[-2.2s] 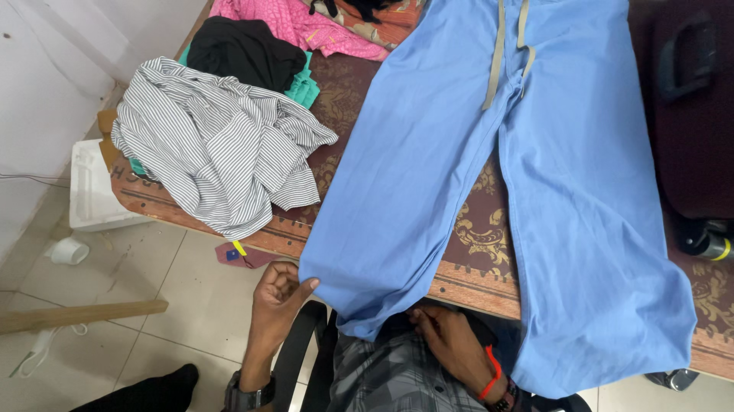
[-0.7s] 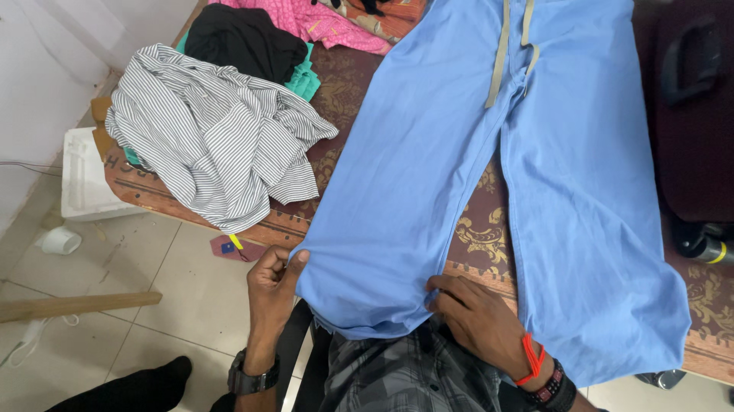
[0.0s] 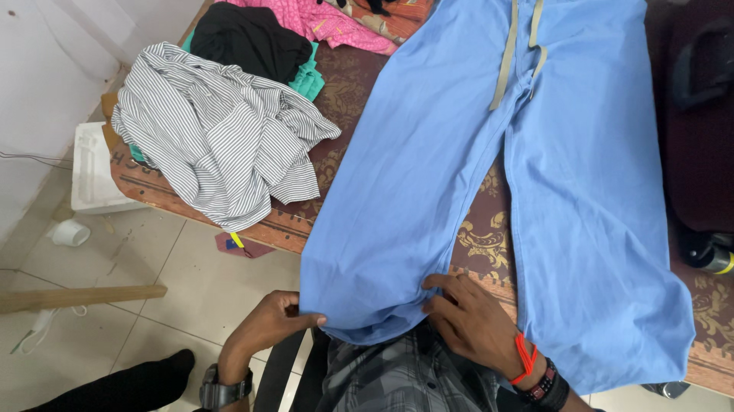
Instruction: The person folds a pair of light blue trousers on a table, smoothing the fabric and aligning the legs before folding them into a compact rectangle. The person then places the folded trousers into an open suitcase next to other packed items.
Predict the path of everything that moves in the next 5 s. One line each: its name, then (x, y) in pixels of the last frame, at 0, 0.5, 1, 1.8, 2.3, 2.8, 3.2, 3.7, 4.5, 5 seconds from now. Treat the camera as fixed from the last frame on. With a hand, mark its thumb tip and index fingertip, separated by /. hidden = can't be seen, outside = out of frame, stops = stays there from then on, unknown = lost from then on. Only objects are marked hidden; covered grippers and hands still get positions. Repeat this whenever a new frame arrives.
light blue drawstring trousers: (514, 143) (519, 140) (536, 145) (517, 161) (526, 158) (524, 156) (529, 166) (577, 191) (578, 182) (529, 160)
left hand: (324, 314)/(318, 311) (306, 314)/(302, 317) (355, 302)/(336, 299) (481, 111)/(482, 110) (467, 0)/outside outside outside outside (562, 21)/(543, 1) outside
right hand: (435, 319)/(429, 307) (443, 323)/(442, 316) (433, 358)/(440, 332) (519, 324)/(511, 323) (505, 323)/(517, 302) (551, 349)/(559, 332) (558, 375)/(553, 358) outside/(622, 400) (604, 375)/(622, 373) (611, 351)/(627, 349)

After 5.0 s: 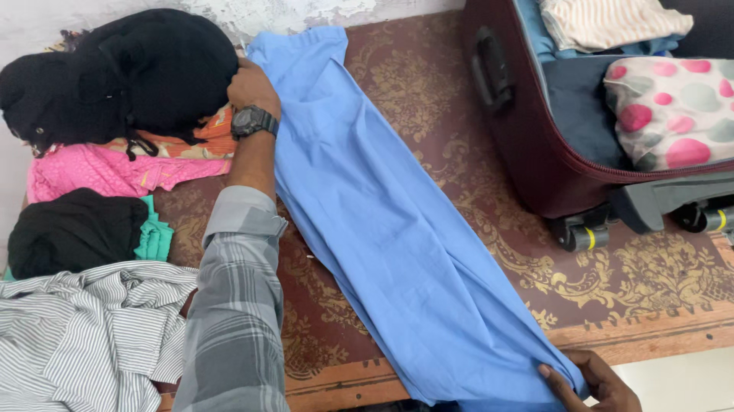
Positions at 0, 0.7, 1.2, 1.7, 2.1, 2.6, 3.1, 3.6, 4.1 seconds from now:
light blue drawstring trousers: (396, 217) (418, 224) (418, 213) (414, 199) (409, 196) (404, 196) (414, 214) (411, 213) (420, 221)
left hand: (252, 74)/(242, 68) (258, 94)/(254, 92) (279, 64)/(268, 45) (256, 33)/(245, 19) (282, 43)/(270, 31) (350, 71)/(344, 39) (350, 93)/(349, 83) (347, 87)/(344, 60) (379, 116)/(367, 88)
right hand: (543, 370)/(556, 358) (599, 313)/(623, 314) (607, 330)/(626, 327) (613, 321)/(630, 322) (608, 317)/(620, 322) (598, 327)/(604, 323) (641, 355)/(638, 362) (638, 396)/(647, 380) (598, 392)/(597, 381)

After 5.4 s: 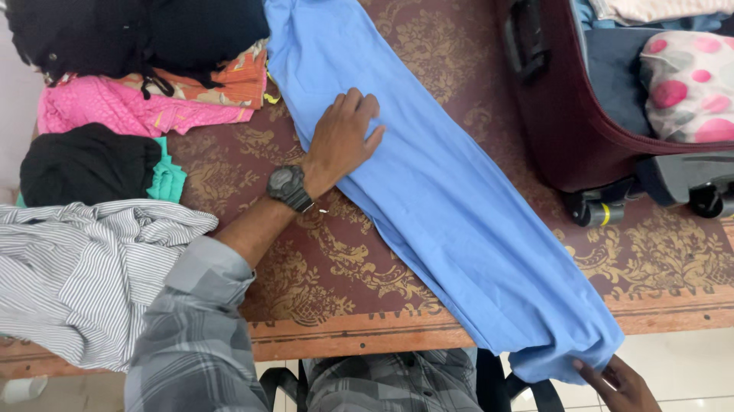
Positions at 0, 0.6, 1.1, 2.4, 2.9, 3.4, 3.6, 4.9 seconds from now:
light blue drawstring trousers: (430, 172) (407, 185) (391, 175) (370, 167) (374, 167) (380, 167) (379, 166) (379, 158)
left hand: (377, 130)/(371, 113) (365, 232)/(366, 202) (340, 204)/(332, 182) (273, 147)/(257, 128) (259, 141)/(248, 123) (268, 146)/(252, 126) (257, 140)/(256, 129) (263, 147)/(261, 137)
right hand: (579, 365)/(584, 353) (472, 277)/(480, 251) (398, 196)/(418, 206) (359, 150)/(364, 139) (359, 137)/(376, 133) (381, 110)/(390, 112) (384, 80)/(399, 76) (403, 67)/(415, 75)

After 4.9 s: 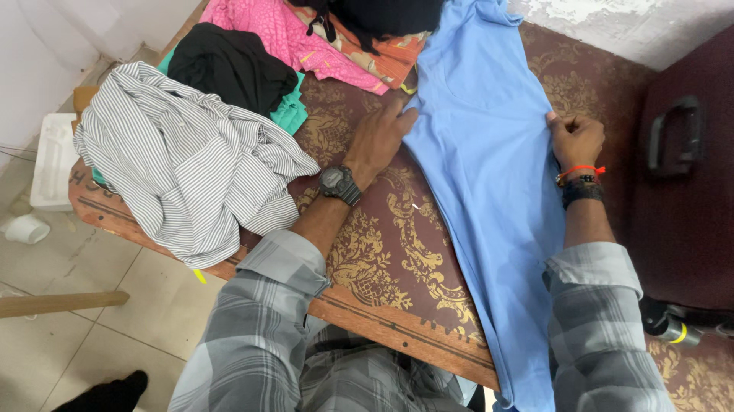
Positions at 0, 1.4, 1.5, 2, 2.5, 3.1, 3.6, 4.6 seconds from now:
light blue drawstring trousers: (491, 185) (495, 201) (496, 206) (506, 217) (511, 214) (518, 216) (524, 219) (514, 218)
left hand: (404, 124)/(408, 115) (405, 144)/(425, 136) (418, 163)/(438, 159) (429, 181)/(444, 179) (426, 177)/(441, 177) (446, 194)/(453, 192) (449, 197)/(451, 196) (445, 197)/(450, 205)
right hand: (552, 116)/(557, 128) (549, 171)/(555, 184) (545, 184)/(553, 193) (556, 224)/(564, 229) (580, 218)/(568, 231) (567, 209)/(574, 225) (603, 209)/(590, 237) (586, 206)/(572, 229)

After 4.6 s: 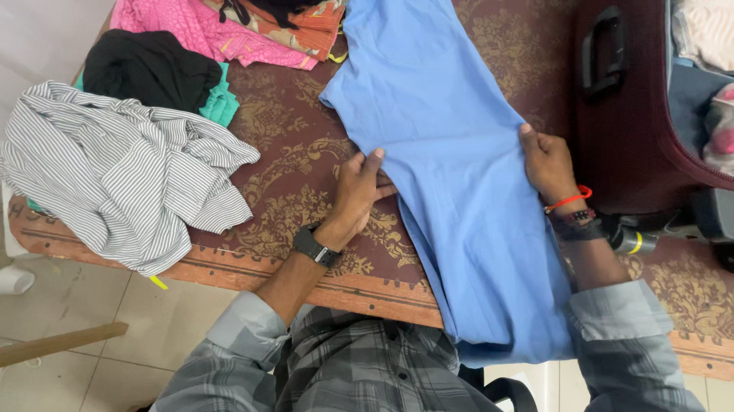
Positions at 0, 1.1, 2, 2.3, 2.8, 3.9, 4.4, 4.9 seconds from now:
light blue drawstring trousers: (456, 158) (450, 159) (477, 182) (492, 152) (448, 161) (453, 163) (445, 142) (434, 138)
left hand: (381, 151)/(392, 159) (411, 221)/(411, 227) (414, 166)/(408, 159) (383, 67)/(386, 55) (421, 164)/(399, 100) (382, 53)/(375, 44) (411, 114)/(413, 76) (405, 64)/(407, 32)
right hand: (522, 130)/(517, 157) (529, 200)/(533, 221) (566, 169)/(547, 182) (597, 81)/(570, 71) (514, 127)/(519, 104) (517, 260)/(535, 222) (459, 260)/(452, 185) (438, 284)/(441, 214)

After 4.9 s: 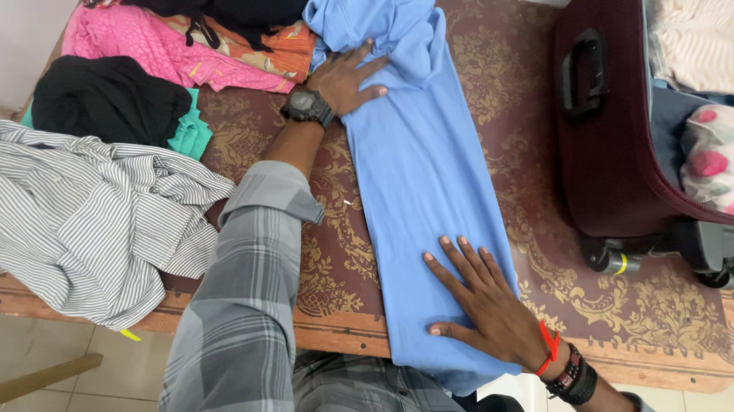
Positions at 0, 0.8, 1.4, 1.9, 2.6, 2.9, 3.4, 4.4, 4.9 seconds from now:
light blue drawstring trousers: (419, 172) (434, 194) (446, 211) (432, 192) (421, 187) (416, 181) (420, 190) stops
left hand: (385, 91)/(387, 57) (458, 188)/(465, 142) (459, 188)/(465, 144) (460, 347)/(485, 279) (467, 403)/(500, 350) (399, 271)/(384, 225) (379, 287)/(379, 271) (372, 135)/(341, 121) (391, 77)/(363, 61)
right hand: (429, 333)/(429, 257) (514, 329)/(508, 322) outside (522, 379)/(518, 355) (432, 194)/(443, 151) (475, 181)/(501, 180) (497, 254)/(517, 262) (450, 244)/(463, 174) (451, 242)/(467, 172)

